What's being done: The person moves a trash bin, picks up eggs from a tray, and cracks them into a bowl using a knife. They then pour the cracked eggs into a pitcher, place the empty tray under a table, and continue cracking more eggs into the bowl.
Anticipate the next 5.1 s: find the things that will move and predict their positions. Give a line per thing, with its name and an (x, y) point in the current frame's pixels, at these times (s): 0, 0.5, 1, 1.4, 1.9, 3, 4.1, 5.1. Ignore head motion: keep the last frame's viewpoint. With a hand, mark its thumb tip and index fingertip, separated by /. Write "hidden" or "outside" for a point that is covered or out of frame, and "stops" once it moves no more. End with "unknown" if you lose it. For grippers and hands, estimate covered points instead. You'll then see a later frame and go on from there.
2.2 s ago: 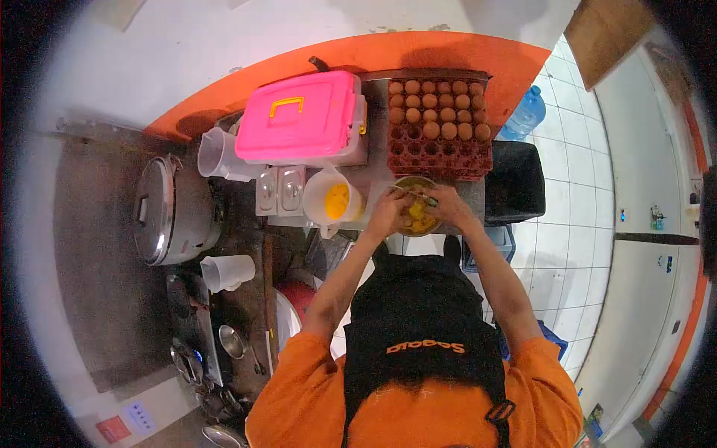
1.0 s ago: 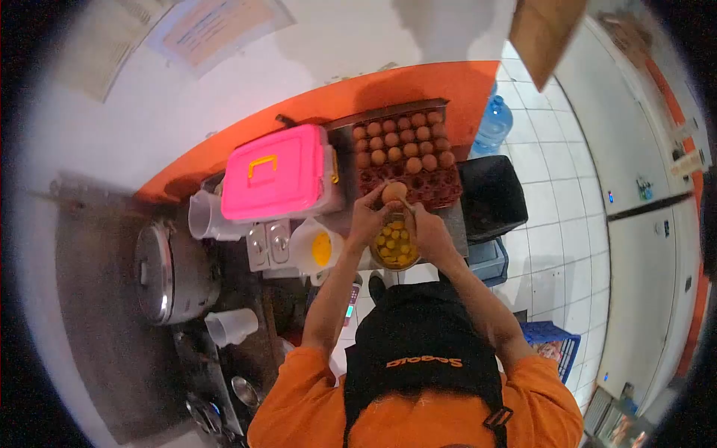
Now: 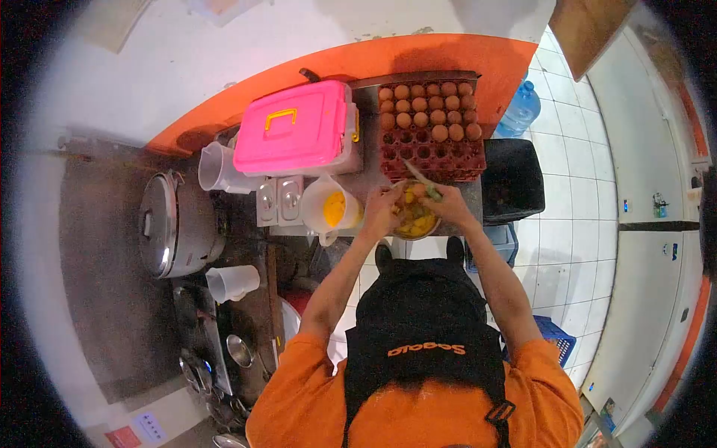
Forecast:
green-handled knife: (422, 180) (543, 171) (437, 168) (410, 177) (416, 198) (483, 156) (423, 192) (531, 318)
brown egg: (413, 193) (521, 171) hidden hidden hidden hidden hidden hidden
brown egg: (440, 132) (440, 131) (423, 153) (408, 193) (409, 199) hidden hidden hidden
brown egg: (456, 132) (456, 132) (456, 132) (456, 132) (456, 132) (452, 138) (411, 194) hidden
left hand: (402, 214)/(405, 185) (439, 146)/(444, 120) (425, 160)/(420, 144) (409, 208)/(406, 182) (404, 217)/(410, 201) (455, 145)/(451, 128) (400, 209)/(405, 183) (396, 223)/(388, 215)
right hand: (421, 202)/(426, 190) (530, 176)/(535, 172) (437, 178)/(442, 178) (411, 199)/(414, 192) (417, 206)/(417, 192) (482, 176)/(484, 178) (420, 202)/(420, 184) (522, 314)/(518, 320)

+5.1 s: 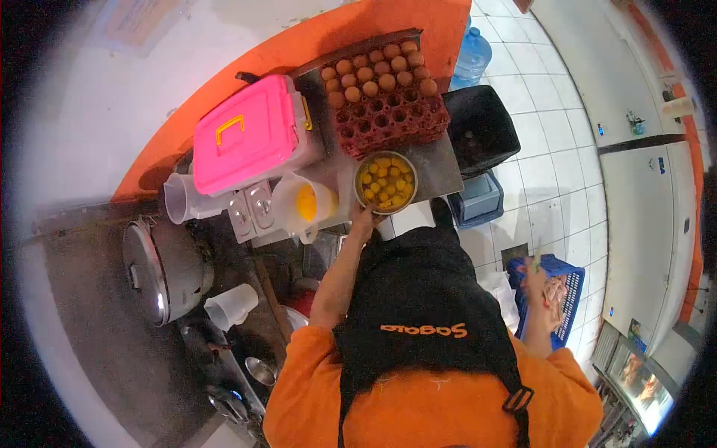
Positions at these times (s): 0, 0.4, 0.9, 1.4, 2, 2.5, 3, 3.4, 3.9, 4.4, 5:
green-handled knife: (536, 260) (525, 253) (512, 245) (509, 252) (517, 236) (467, 83) (433, 59) (437, 100) (381, 150) (398, 174) (383, 160)
steel mixing bowl: (385, 183) (385, 189) (298, 215) (244, 214) (248, 208) (269, 206) (379, 188) (399, 179) stops
brown egg: (428, 87) (428, 87) (428, 87) (428, 87) (428, 87) (428, 87) (430, 82) (417, 129) (373, 174) (371, 171) (383, 174)
left hand: (373, 200)/(363, 194) (367, 208)/(361, 200) (278, 249)/(274, 237) (239, 244)/(231, 234) (239, 239)/(217, 226) (259, 237)/(238, 225) (356, 218)/(349, 204) (392, 199)/(381, 192) (382, 182)/(372, 159) (383, 181)/(371, 161) (391, 182)/(384, 164)
right hand: (526, 259)/(524, 265) (495, 281)/(494, 285) (504, 251)/(501, 254) (505, 258)/(499, 262) (509, 247)/(508, 248) (459, 101)/(463, 88) (425, 85)/(436, 75) (419, 120)/(420, 119) (391, 164)/(396, 160) (395, 184)/(400, 174) (392, 179)/(397, 171)

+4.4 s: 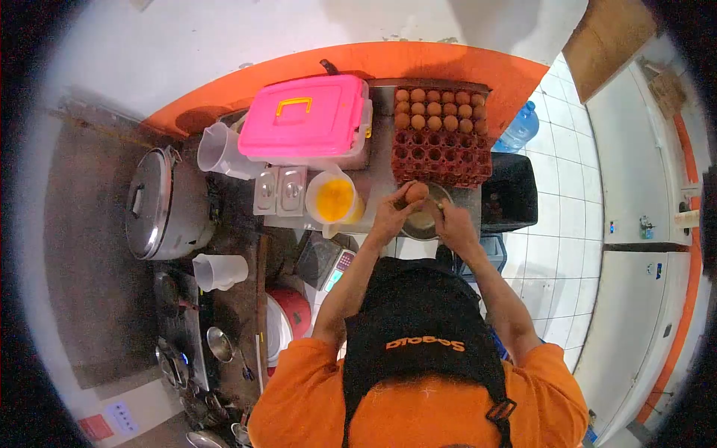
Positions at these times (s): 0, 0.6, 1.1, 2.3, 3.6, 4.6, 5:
green-handled knife: (437, 204) (426, 188) (462, 173) (448, 168) (538, 182) (442, 168) (434, 190)
brown egg: (417, 193) (421, 200) (446, 189) hidden hidden hidden hidden
brown egg: (402, 121) (402, 121) (402, 121) (425, 177) (517, 174) hidden hidden
brown egg: (418, 122) (418, 122) (418, 122) (418, 122) (418, 121) (428, 186) (427, 199)
left hand: (424, 205)/(419, 184) (426, 210)/(425, 192) (444, 203)/(439, 173) (429, 188)/(425, 167) (443, 131)/(447, 112) (430, 195)/(428, 174) (425, 212)/(430, 189)
right hand: (432, 211)/(438, 205) (428, 208)/(433, 203) (451, 185)/(449, 188) (440, 181)/(447, 172) (526, 185)/(528, 184) (437, 184)/(441, 174) (434, 206)/(438, 194)

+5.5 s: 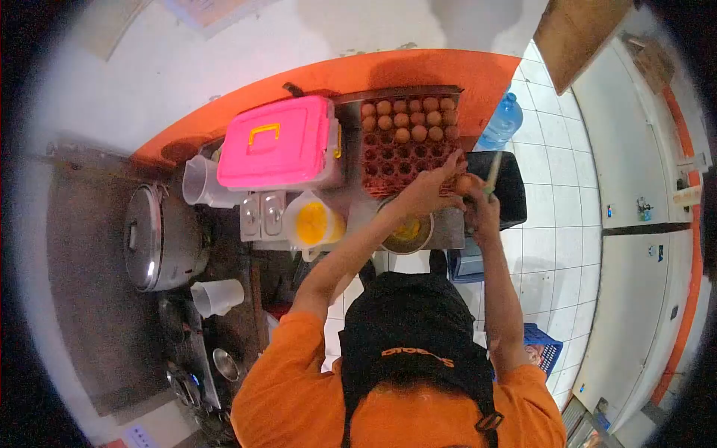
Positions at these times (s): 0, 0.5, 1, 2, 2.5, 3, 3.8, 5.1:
green-handled knife: (493, 176) (508, 188) (414, 176) (421, 187) (522, 186) (440, 160) (400, 205) (425, 189)
brown egg: (402, 136) (402, 134) (389, 176) (409, 201) (501, 189) hidden hidden hidden
brown egg: (419, 133) (419, 133) (419, 133) (419, 133) (418, 132) (408, 155) (397, 216) hidden
brown egg: (436, 133) (436, 133) (436, 133) (436, 133) (436, 133) (436, 133) (436, 133) (411, 172)
left hand: (461, 202)/(463, 156) (402, 145)/(401, 122) (395, 182)/(392, 163) (408, 215)/(403, 186) (419, 149)/(423, 123) (409, 159)/(411, 145) (404, 229)/(402, 205) (416, 179)/(411, 165)
right hand: (471, 187)/(469, 180) (497, 199)/(497, 197) (407, 193)/(414, 191) (413, 206)/(418, 207) (508, 191)/(516, 194) (434, 178)/(438, 175) (407, 222)/(411, 214) (422, 197)/(427, 200)

